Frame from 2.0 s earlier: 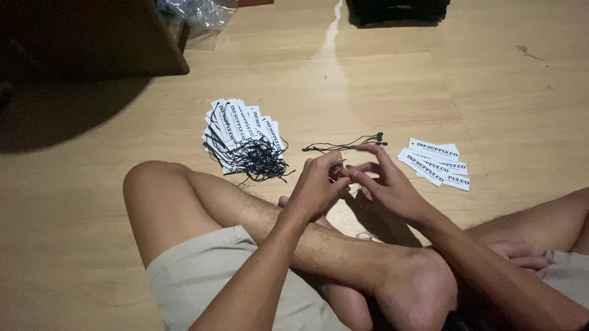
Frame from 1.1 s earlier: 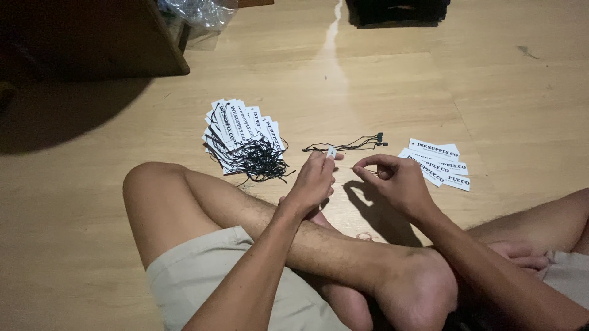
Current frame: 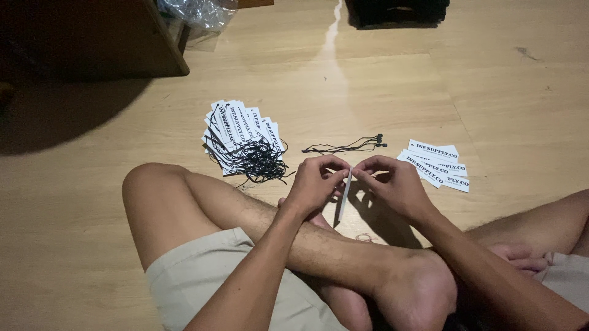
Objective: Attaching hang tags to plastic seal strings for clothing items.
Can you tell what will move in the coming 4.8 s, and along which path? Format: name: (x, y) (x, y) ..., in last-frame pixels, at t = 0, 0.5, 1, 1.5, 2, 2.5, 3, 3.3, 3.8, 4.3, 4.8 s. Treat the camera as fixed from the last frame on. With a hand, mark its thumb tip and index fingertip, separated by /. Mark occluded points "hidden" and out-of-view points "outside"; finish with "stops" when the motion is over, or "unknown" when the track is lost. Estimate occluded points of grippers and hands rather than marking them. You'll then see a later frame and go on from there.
white printed hang tag: (345, 193) (356, 194) (362, 184) (360, 173) (363, 171) (363, 166) (273, 129) (234, 123) stops
black plastic seal string: (352, 171) (349, 168) (341, 152) (347, 149) (361, 161) (364, 153) hidden hidden hidden hidden hidden
left hand: (347, 171)/(350, 170) (345, 167)/(344, 168) (303, 146)/(306, 143) (321, 153)/(325, 151) (354, 177)/(344, 163) (348, 177)/(347, 170) (271, 142)/(269, 138) (242, 127)/(238, 128) (303, 144)/(305, 157) (335, 182)/(331, 191) (333, 180)/(330, 189)
right hand: (358, 174)/(357, 172) (358, 173)/(358, 171) (368, 163)/(369, 164) (377, 158)/(376, 157) (378, 159)/(378, 157) (383, 155)/(381, 153) (388, 153)/(378, 154) (389, 154)/(377, 155) (392, 163)/(387, 163) (411, 176)/(425, 165) (409, 174)/(424, 166)

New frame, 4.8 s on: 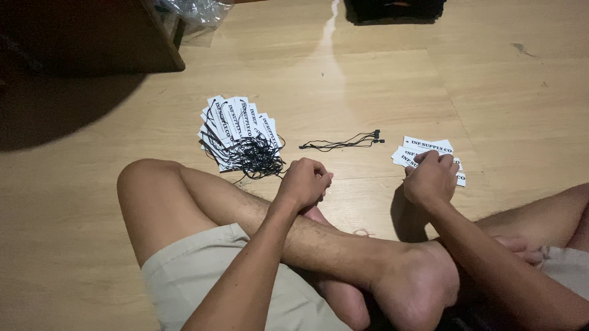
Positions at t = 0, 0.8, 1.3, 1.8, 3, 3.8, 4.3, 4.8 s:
white printed hang tag: (417, 161) (409, 157) (386, 147) (339, 168) (331, 175) (339, 170) (321, 162) (317, 160)
black plastic seal string: hidden hidden (341, 144) (341, 144) (349, 160) (350, 169) (356, 160) (358, 165)
left hand: (331, 176)/(328, 185) (331, 174)/(327, 186) (342, 168)/(336, 171) (350, 166)/(337, 171) (336, 160)/(325, 145) (348, 179)/(349, 161) (342, 163)/(337, 160) (333, 159)/(328, 160)
right hand: (407, 170)/(422, 161) (409, 170)/(417, 155) (386, 155)/(389, 147) (348, 180)/(349, 171) (369, 174)/(365, 167) (355, 171)/(357, 166) (374, 163)/(378, 159) (390, 172)/(399, 174)

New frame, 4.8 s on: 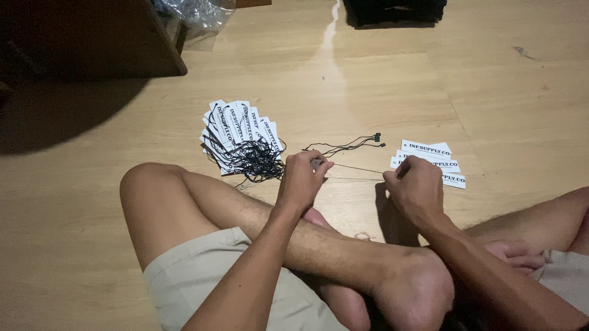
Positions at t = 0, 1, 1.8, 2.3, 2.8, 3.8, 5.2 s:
white printed hang tag: (317, 165) (332, 176) (330, 172) (338, 182) (331, 189) (331, 191) (354, 185)
black plastic seal string: (357, 168) (344, 180) (346, 178) (347, 176) (349, 174) (344, 174) (337, 156)
left hand: (333, 163)/(327, 164) (343, 184)/(339, 182) (338, 167)/(335, 166) (344, 175)/(350, 166) (342, 175)/(344, 171) (339, 170)/(346, 172) (295, 149)/(300, 146)
right hand: (389, 176)/(398, 178) (353, 182)/(350, 181) (352, 180)/(353, 176) (351, 179)/(351, 177) (352, 178)/(355, 176) (350, 177)/(352, 175) (365, 168)/(369, 166)

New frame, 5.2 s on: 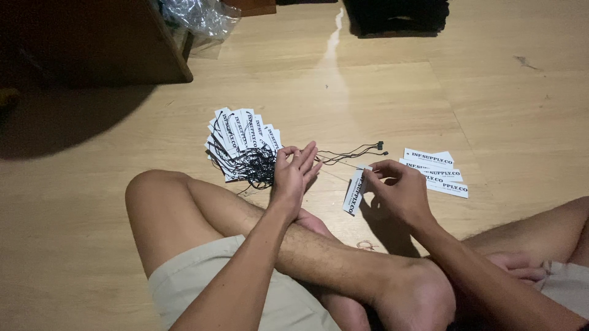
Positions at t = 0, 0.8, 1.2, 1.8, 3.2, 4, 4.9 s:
white printed hang tag: (355, 191) (357, 171) (355, 166) (236, 135) (242, 141) stops
black plastic seal string: (339, 162) (350, 159) (353, 165) hidden hidden hidden hidden
white printed hang tag: (423, 175) hidden hidden hidden (418, 172) (342, 174) (330, 184)
black plastic seal string: (349, 155) (349, 155) (349, 155) (349, 155) (349, 155) (349, 155) (353, 173)
left hand: (297, 154)/(302, 152) (336, 165)/(328, 162) (338, 177)/(335, 167) (234, 140)/(235, 142) (311, 164)/(306, 174) (352, 179)/(340, 179) (333, 165)/(327, 166)
right hand: (366, 174)/(370, 172) (379, 162)/(377, 160) (381, 159)/(378, 158) (391, 159)/(378, 161) (410, 182)/(423, 174) (354, 188)/(358, 188) (375, 187)/(380, 187)

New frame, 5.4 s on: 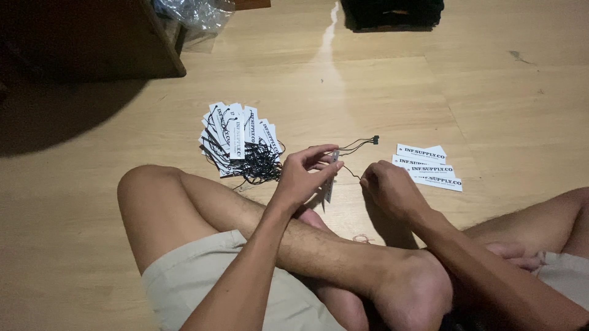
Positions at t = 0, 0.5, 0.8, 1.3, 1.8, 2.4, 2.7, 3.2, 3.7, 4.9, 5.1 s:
white printed hang tag: (330, 177) (330, 180) (322, 170) (330, 176) (333, 181) (335, 179) (331, 173) (335, 183) (332, 190) (335, 193) (337, 197)
black plastic seal string: (351, 172) (347, 177) (348, 172) (356, 182) (345, 184) (351, 182) (349, 179) stops
left hand: (341, 167)/(336, 149) (342, 188)/(347, 171) (336, 172)/(338, 166) (339, 178)/(341, 173) (340, 187)/(343, 177) (345, 180)/(344, 176) (341, 172)/(341, 164) (346, 187)/(344, 180) (347, 188)/(346, 179) (343, 185)/(345, 178) (343, 180)/(345, 175)
right hand: (363, 181)/(369, 181) (353, 178)/(351, 182) (359, 178)/(361, 175) (366, 172)/(367, 162) (351, 183)/(347, 185) (354, 185)/(352, 188) (355, 179)/(351, 181) (352, 181)/(353, 183) (353, 179)/(356, 178) (354, 178)/(359, 176) (355, 180)/(360, 178)

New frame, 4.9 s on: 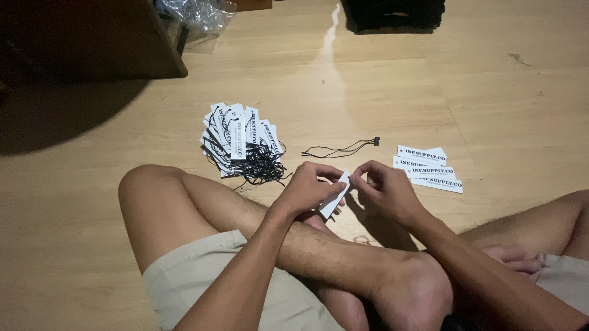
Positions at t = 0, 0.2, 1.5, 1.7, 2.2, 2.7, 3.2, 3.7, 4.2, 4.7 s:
white printed hang tag: (335, 195) (337, 198) (347, 208) (349, 207) (351, 202) (351, 181) (355, 174) (358, 172) (349, 163) (238, 125)
black plastic seal string: (350, 177) (349, 178) (344, 182) (342, 172) (335, 168) (336, 160) hidden hidden hidden hidden
left hand: (343, 186)/(344, 180) (343, 182)/(345, 177) (343, 183)/(342, 182) (335, 172)/(338, 173) (304, 146)/(309, 146) (307, 150)/(312, 153) (342, 182)/(338, 177) (341, 186)/(339, 182) (335, 177)/(335, 175) (248, 141)/(245, 138)
right hand: (354, 180)/(358, 178) (355, 182)/(360, 180) (350, 185)/(349, 185) (354, 184)/(353, 184) (355, 181)/(357, 181) (370, 162)/(365, 163) (375, 160)/(370, 163) stops

